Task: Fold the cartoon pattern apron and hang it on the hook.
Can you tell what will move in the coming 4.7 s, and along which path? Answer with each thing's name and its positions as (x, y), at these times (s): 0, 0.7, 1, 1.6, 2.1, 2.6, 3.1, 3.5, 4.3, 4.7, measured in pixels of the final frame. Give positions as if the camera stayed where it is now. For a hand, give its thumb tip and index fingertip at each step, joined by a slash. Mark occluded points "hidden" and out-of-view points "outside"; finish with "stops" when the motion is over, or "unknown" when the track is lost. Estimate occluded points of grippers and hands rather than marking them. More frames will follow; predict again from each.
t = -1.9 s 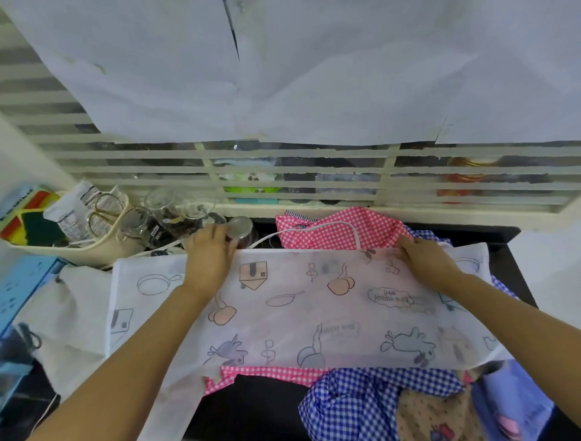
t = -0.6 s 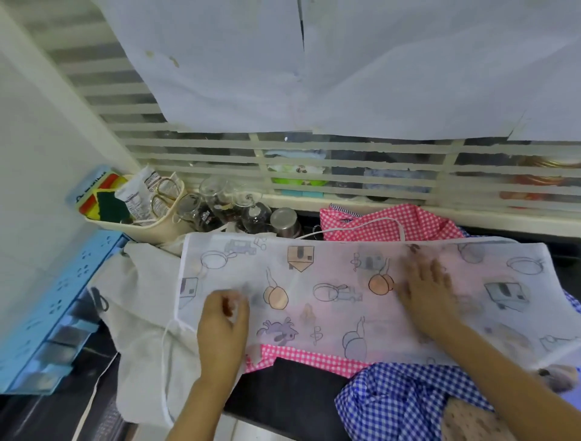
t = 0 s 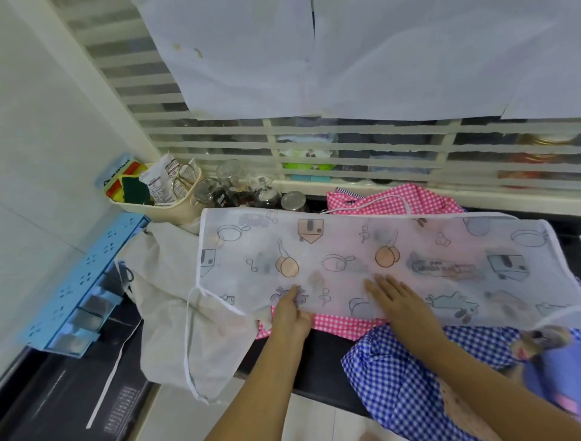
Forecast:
white cartoon pattern apron: (381, 268) (370, 337) outside (428, 353) (408, 271) (432, 265) (401, 254) stops
left hand: (306, 286)/(311, 282) (244, 305)/(248, 299) (141, 417)/(142, 430) (317, 253)/(321, 262) (300, 245)/(271, 232) (283, 215)/(273, 209) (277, 200)/(273, 203) (280, 195)/(267, 207) (269, 191)/(275, 193) (264, 185)/(259, 180)
right hand: (410, 337)/(375, 290) (512, 347)/(506, 359) outside (579, 366)/(539, 361) (465, 232)/(456, 207) (336, 212)/(342, 199) (323, 192)/(317, 185) (318, 195)/(315, 186) (309, 187)/(311, 186) (309, 190)/(308, 184)

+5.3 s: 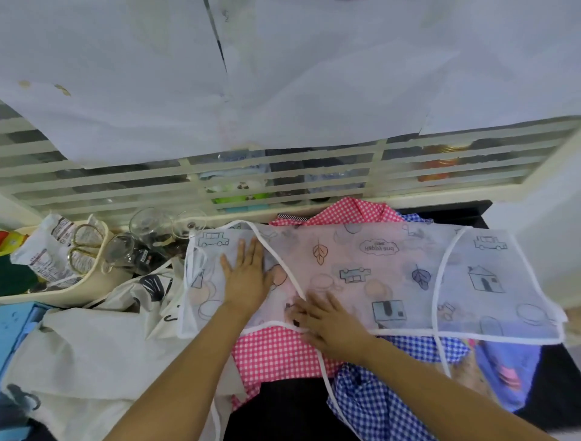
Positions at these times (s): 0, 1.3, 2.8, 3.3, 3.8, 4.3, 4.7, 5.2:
white cartoon pattern apron: (363, 280) (352, 291) (377, 292) (358, 289) (356, 289) (378, 295) (401, 302) (373, 306)
left hand: (273, 264)/(257, 238) (449, 340)/(419, 288) (502, 315)/(451, 276) (507, 336)/(490, 284) (497, 336)/(477, 287) (504, 310)/(475, 284) (576, 298)/outside (380, 286)/(381, 304)
right hand: (301, 330)/(291, 308) (521, 292)/(514, 302) (543, 272)/(538, 289) (536, 275)/(534, 273) (526, 278)/(525, 283) outside (548, 235)/(533, 228) (463, 278)/(471, 265)

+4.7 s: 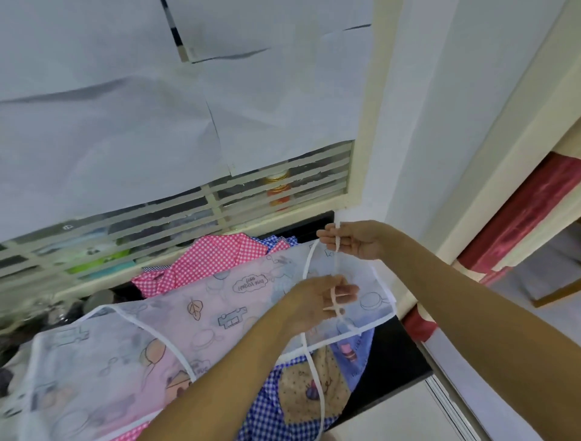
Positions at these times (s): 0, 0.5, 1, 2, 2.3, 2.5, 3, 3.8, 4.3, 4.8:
white cartoon pattern apron: (222, 323) (224, 332) (225, 329) (192, 349) (202, 345) (203, 345) (203, 343) (182, 356) (224, 335) (212, 338)
left hand: (342, 279)/(349, 286) (230, 311)/(230, 327) (42, 399)/(35, 388) (80, 409)/(80, 384) (55, 419)/(61, 420) (58, 418)/outside (5, 404)/(0, 417) (18, 343)/(36, 332) (114, 373)/(102, 363) (281, 327)/(273, 287)
right hand: (330, 233)/(322, 231) (294, 283)/(301, 270) (242, 309)/(233, 284) outside/(67, 375) outside/(78, 388) (110, 432)/(95, 376) (121, 424)/(111, 376) (52, 327)/(49, 364) (221, 318)/(223, 313) (348, 292)/(379, 284)

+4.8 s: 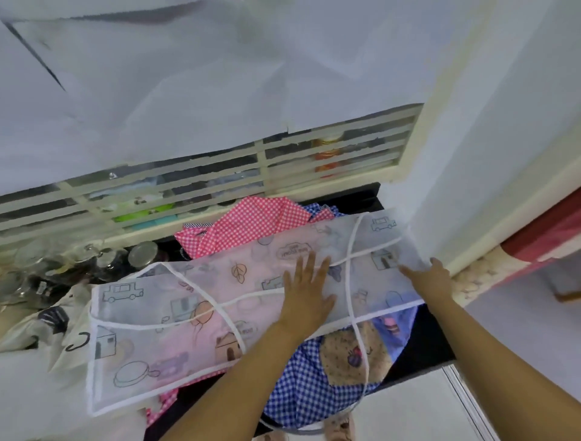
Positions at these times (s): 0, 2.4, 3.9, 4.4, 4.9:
white cartoon pattern apron: (259, 296) (206, 320) (212, 308) (210, 312) (206, 307)
left hand: (336, 292)/(327, 253) (124, 315)/(135, 306) (125, 275)/(130, 263) (128, 296)/(124, 298) (118, 272)/(112, 285)
right hand: (398, 267)/(430, 262) (263, 264)/(243, 257) (265, 251)/(256, 248) (261, 253)/(263, 254) (230, 263)/(235, 248)

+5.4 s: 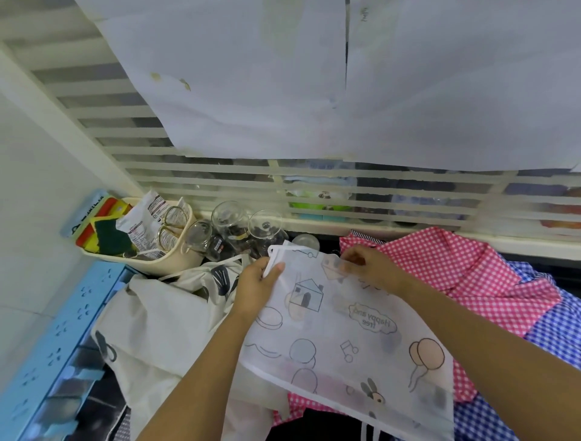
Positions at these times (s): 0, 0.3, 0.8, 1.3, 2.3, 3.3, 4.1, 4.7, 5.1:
white cartoon pattern apron: (350, 341) (347, 345) (343, 360) (374, 354) (462, 393) (462, 399) outside outside outside
left hand: (281, 263)/(270, 280) (278, 267)/(267, 267) (263, 287)/(256, 294) (287, 292)/(268, 288) (432, 319)/(419, 322) (457, 422)/(463, 373) (431, 425)/(427, 402) (401, 416)/(404, 404) outside/(442, 356)
right hand: (338, 266)/(339, 265) (332, 272)/(336, 274) (323, 301)/(329, 287) (366, 281)/(358, 262) (515, 352)/(521, 368) (523, 407)/(502, 385) (576, 413)/(564, 385) outside/(558, 436) outside/(524, 437)

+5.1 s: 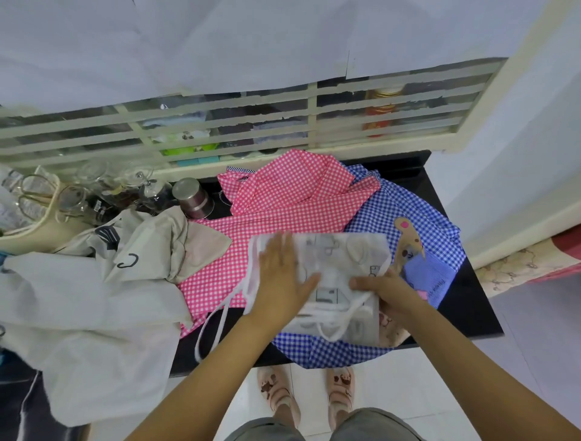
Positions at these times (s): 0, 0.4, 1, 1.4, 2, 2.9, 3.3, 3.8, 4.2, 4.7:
white cartoon pattern apron: (322, 286) (343, 247) (338, 263) (318, 268) (303, 248) (297, 242) (303, 235) (304, 185) (297, 192) (284, 217)
left hand: (320, 275)/(287, 232) (354, 289)/(348, 245) (326, 321)/(343, 280) (304, 312)/(317, 284) (284, 258)/(288, 253) (266, 240)/(259, 258) (305, 229)/(317, 177) (272, 148)/(293, 167) (270, 164)/(293, 148) (239, 143)/(266, 185)
right hand: (347, 285)/(344, 268) (365, 263)/(364, 252) (344, 289)/(339, 288) (377, 320)/(354, 271) (328, 240)/(352, 259) (305, 229)/(308, 228) (304, 208)/(304, 191) (309, 149)/(300, 147) (320, 171)/(302, 153) (289, 168)/(271, 174)

